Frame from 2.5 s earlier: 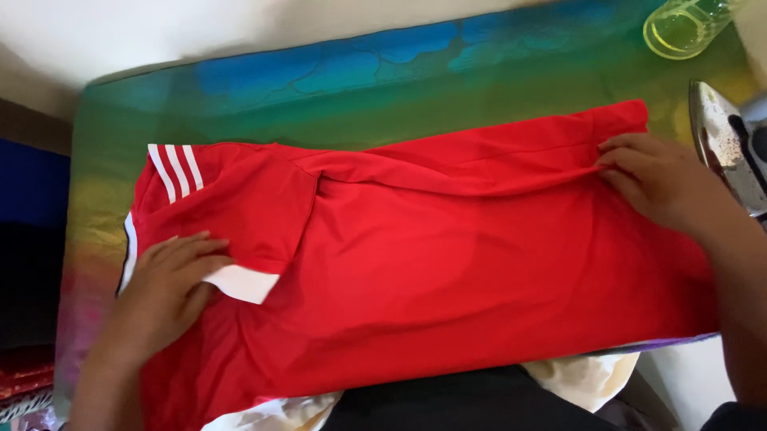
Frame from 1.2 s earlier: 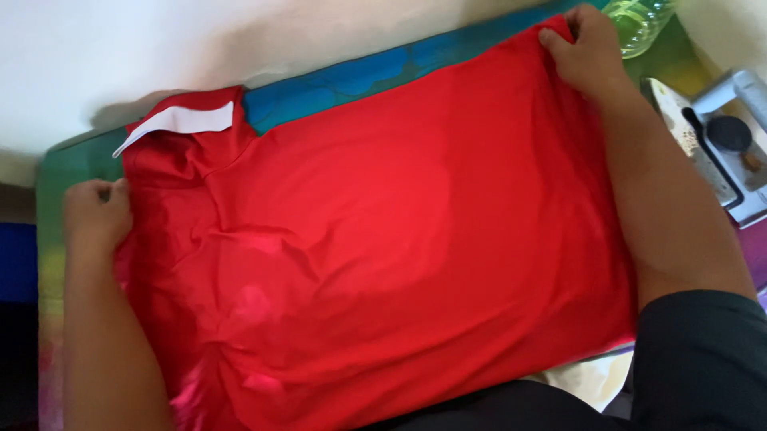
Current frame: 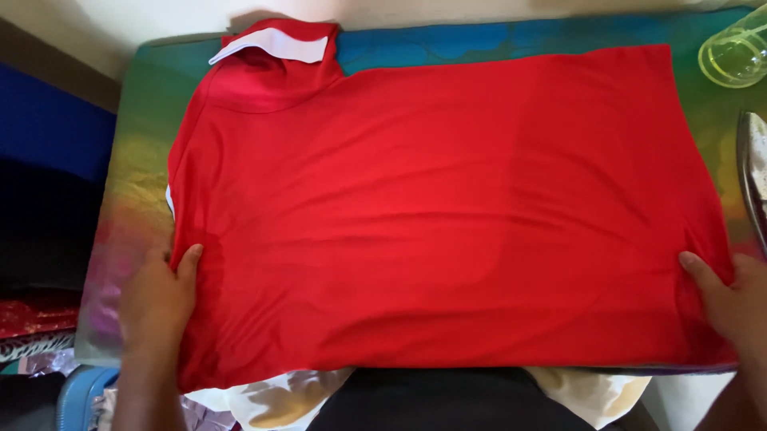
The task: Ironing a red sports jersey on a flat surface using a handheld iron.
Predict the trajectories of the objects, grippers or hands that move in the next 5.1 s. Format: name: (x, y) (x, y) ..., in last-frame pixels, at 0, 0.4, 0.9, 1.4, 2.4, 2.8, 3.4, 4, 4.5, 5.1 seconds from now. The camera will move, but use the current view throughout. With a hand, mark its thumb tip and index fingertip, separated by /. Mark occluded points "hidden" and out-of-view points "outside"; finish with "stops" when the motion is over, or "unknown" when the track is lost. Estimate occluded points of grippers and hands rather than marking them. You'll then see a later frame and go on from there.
chrome and grey handheld iron: (756, 174) (756, 174) (756, 174) (756, 174) (756, 174) (756, 174) (756, 174) (756, 174) outside outside
left hand: (193, 245)/(173, 255) (196, 259)/(150, 272) (235, 94)/(218, 92) (233, 97)/(205, 81) (214, 98)/(200, 91) (242, 99)/(207, 86) (340, 99)/(358, 91) (341, 82)/(338, 69) (434, 166)/(416, 112) (454, 162)/(427, 86)
right hand: (685, 254)/(696, 270) (708, 257)/(714, 250) (601, 68)/(615, 43) (419, 21)/(431, 24) (337, 28)/(355, 28) (419, 85)/(440, 77) (630, 76)/(649, 78) (710, 43)/(715, 49) outside outside

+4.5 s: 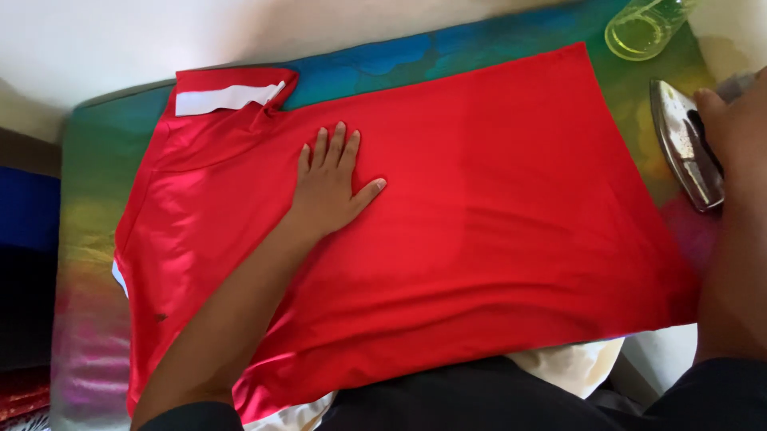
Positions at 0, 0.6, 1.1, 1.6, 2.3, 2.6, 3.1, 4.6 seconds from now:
chrome and grey handheld iron: (701, 141) (720, 122) (485, 147) (483, 136) (452, 124) (419, 124) (508, 107) (597, 105)
left hand: (382, 180)/(356, 132) (399, 173)/(361, 106) (400, 187)/(358, 107) (323, 135)/(318, 107) (320, 135)/(307, 101) (313, 128)/(307, 102) (327, 132)/(306, 101) (416, 194)/(383, 136)
right hand: (697, 90)/(747, 84) (704, 68)/(706, 73) (452, 148)/(472, 115) (451, 140)/(476, 116) (412, 123)/(443, 91) (371, 120)/(404, 88) (461, 84)/(505, 64) (561, 68)/(617, 68)

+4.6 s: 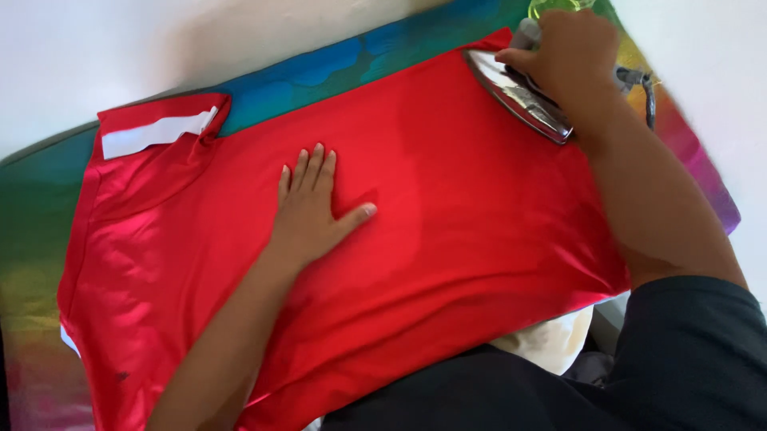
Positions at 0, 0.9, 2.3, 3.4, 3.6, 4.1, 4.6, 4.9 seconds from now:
red sports jersey: (342, 245) (342, 245) (314, 234) (322, 236) (323, 233) (338, 223) (324, 218) (324, 218)
chrome and grey handheld iron: (533, 90) (287, 200) (90, 239) (89, 250) (98, 232) (203, 156) (303, 104) (323, 127)
left hand: (372, 207)/(332, 152) (220, 227)/(199, 188) (66, 246)/(61, 285) (64, 267)/(68, 285) (57, 263)/(67, 281) (66, 260)/(68, 278) (257, 170)/(242, 149) (310, 194)/(277, 146)
right hand: (495, 57)/(548, 50) (313, 183)/(334, 142) (105, 211)/(105, 190) (107, 232)/(103, 205) (125, 203)/(124, 179) (267, 120)/(269, 89) (332, 93)/(365, 63) (368, 136)/(382, 105)

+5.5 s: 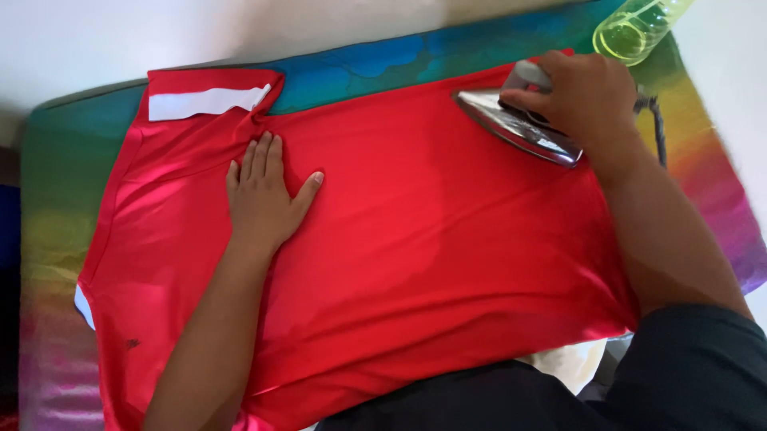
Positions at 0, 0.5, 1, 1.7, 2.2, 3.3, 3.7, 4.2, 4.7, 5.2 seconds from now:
red sports jersey: (366, 239) (366, 239) (366, 239) (370, 233) (368, 244) (380, 268) (396, 250) (386, 248) (375, 259) (374, 264)
chrome and grey handheld iron: (531, 120) (590, 112) (677, 127) (634, 110) stops
left hand: (318, 172)/(276, 137) (317, 169)/(276, 134) (314, 172)/(273, 135) (119, 205)/(103, 211) (123, 230)/(129, 244) (169, 162)/(167, 154) (174, 95)/(163, 108) (171, 86)/(148, 89) (239, 234)/(180, 218) (240, 234)/(173, 223)
right hand: (505, 97)/(552, 85) (570, 72)/(618, 78) (677, 79)/(734, 86) (368, 112)/(371, 84) (325, 132)/(338, 131) (276, 135)/(271, 130) (273, 72)/(283, 70) (278, 68)/(292, 65) (185, 150)/(168, 119) (327, 129)/(321, 83)

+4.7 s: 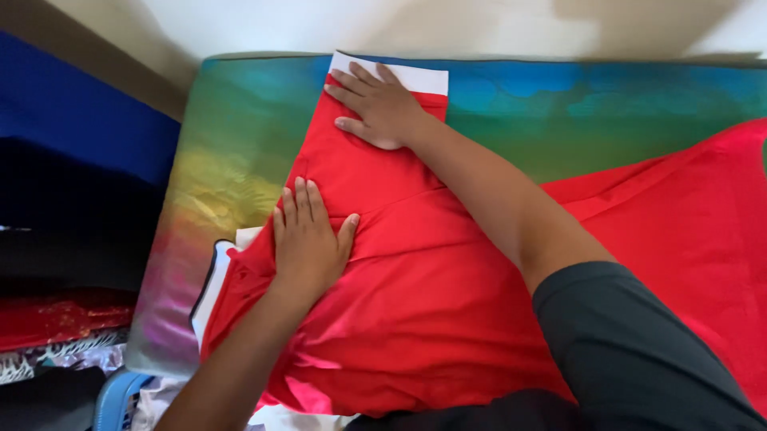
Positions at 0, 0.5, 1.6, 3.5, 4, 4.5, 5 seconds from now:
chrome and grey handheld iron: outside outside outside hidden (465, 120) (383, 152) (377, 129)
left hand: (355, 216)/(308, 182) (360, 218)/(302, 186) (459, 171)/(423, 119) (321, 175)/(294, 135) (354, 201)/(269, 165) stops
right hand: (335, 119)/(326, 84) (489, 146)/(496, 97) (657, 250)/(683, 193) unknown

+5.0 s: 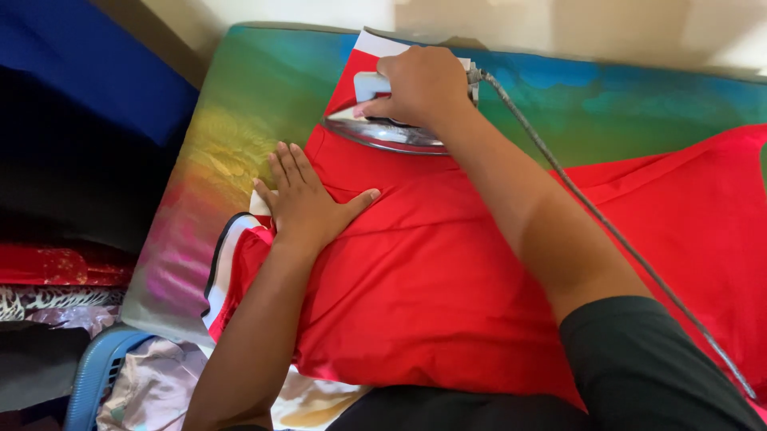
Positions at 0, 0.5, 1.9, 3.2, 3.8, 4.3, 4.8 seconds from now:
chrome and grey handheld iron: (398, 120) (388, 106) (399, 105) (428, 149) (409, 128) (392, 90) (420, 84)
left hand: (379, 191)/(289, 147) (375, 190)/(301, 140) (380, 193)/(296, 143) (379, 197)/(291, 146) (379, 195)/(291, 145) (379, 194)/(293, 145) (374, 189)/(323, 133)
right hand: (355, 113)/(395, 86) (349, 83)/(390, 70) (363, 102)/(412, 74) (400, 151)/(434, 120) (376, 127)/(418, 101) (358, 59)/(406, 51) (386, 44)/(424, 24)

